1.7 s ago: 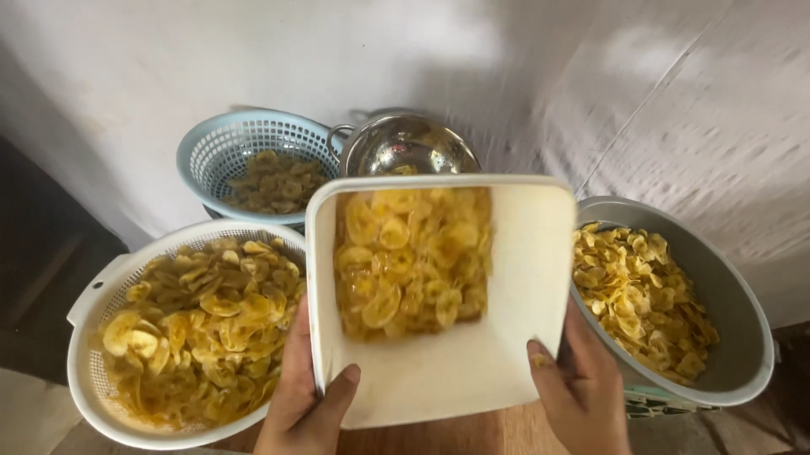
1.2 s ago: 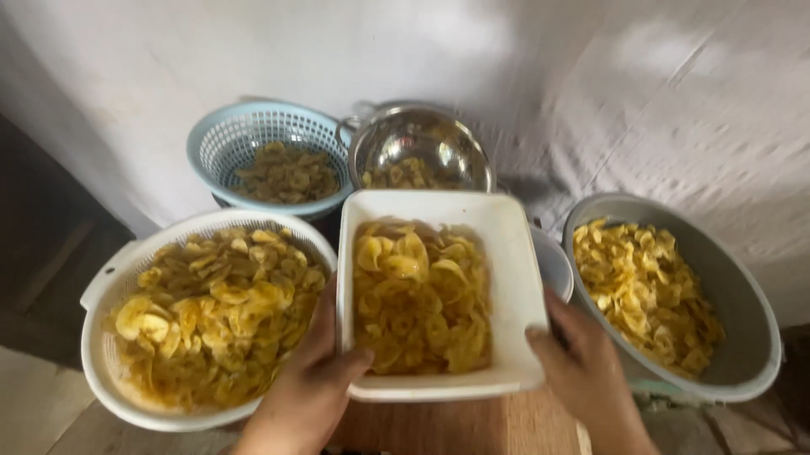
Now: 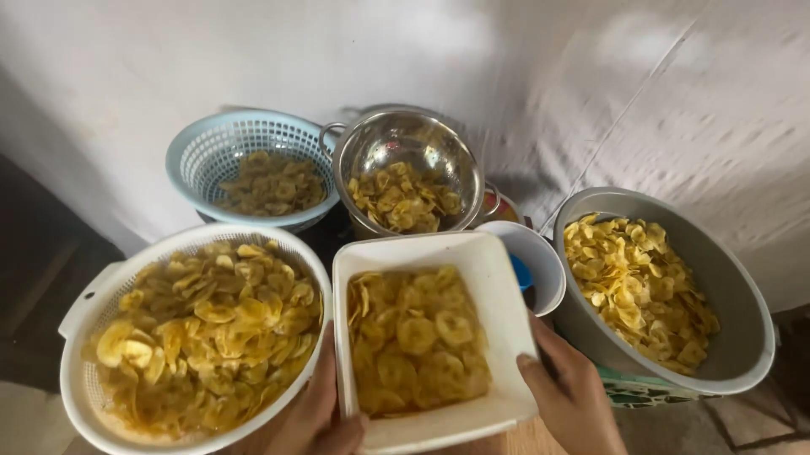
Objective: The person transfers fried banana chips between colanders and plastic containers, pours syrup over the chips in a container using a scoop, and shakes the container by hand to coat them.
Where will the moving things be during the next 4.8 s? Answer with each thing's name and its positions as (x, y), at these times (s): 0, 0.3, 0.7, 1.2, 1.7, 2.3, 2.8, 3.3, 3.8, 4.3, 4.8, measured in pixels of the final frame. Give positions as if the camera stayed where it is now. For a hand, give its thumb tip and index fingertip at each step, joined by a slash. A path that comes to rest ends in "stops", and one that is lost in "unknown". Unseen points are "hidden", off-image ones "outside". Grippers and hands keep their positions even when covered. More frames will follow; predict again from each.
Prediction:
white square plastic container of banana chips: (433, 341) (428, 339) (435, 313) (439, 314) (437, 301) (440, 297) (437, 291) (446, 299) (433, 297) (435, 319) (428, 316)
left hand: (355, 415)/(323, 323) (346, 411)/(317, 318) (359, 391)/(333, 303) (355, 388)/(326, 289) (356, 380)/(339, 283) (358, 378)/(341, 293) (354, 362)/(332, 272) (366, 370)/(335, 282) (356, 372)/(333, 280) (360, 389)/(339, 296) (357, 375)/(340, 287)
right hand: (521, 355)/(521, 313) (515, 360)/(519, 316) (518, 352)/(522, 307) (527, 352)/(538, 308) (525, 339)/(536, 296) (520, 339)/(534, 297) (524, 331)/(540, 288) (538, 338)/(553, 295) (524, 329)/(536, 287) (527, 341)/(532, 298) (507, 335)/(514, 295)

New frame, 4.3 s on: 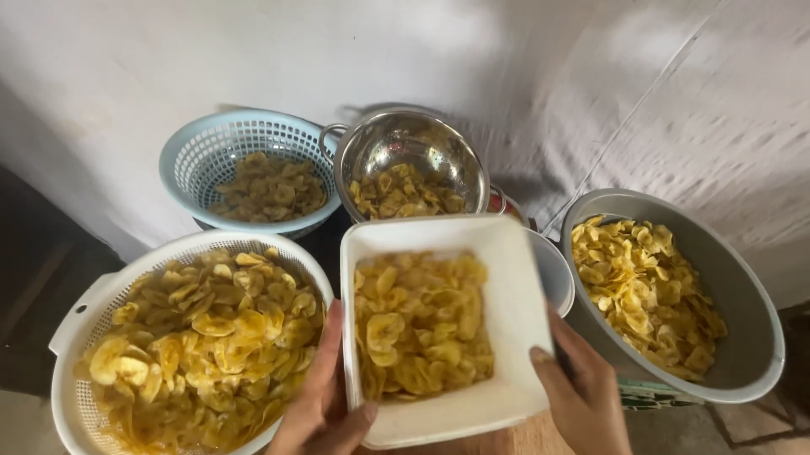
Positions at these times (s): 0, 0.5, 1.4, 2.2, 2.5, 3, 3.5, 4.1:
white square plastic container of banana chips: (443, 329) (435, 324) (438, 324) (438, 317) (441, 303) (437, 307) (432, 318) (439, 295)
left hand: (366, 401)/(345, 306) (363, 387)/(345, 296) (359, 394)/(341, 303) (363, 391)/(340, 296) (362, 379)/(340, 288) (355, 386)/(333, 290) (361, 383)/(343, 290) (361, 369)/(341, 278)
right hand: (537, 350)/(541, 305) (516, 344)/(522, 302) (527, 350)/(537, 305) (529, 344)/(540, 297) (531, 340)/(544, 294) (531, 340)/(545, 289) (516, 339)/(522, 294) (526, 329)/(539, 281)

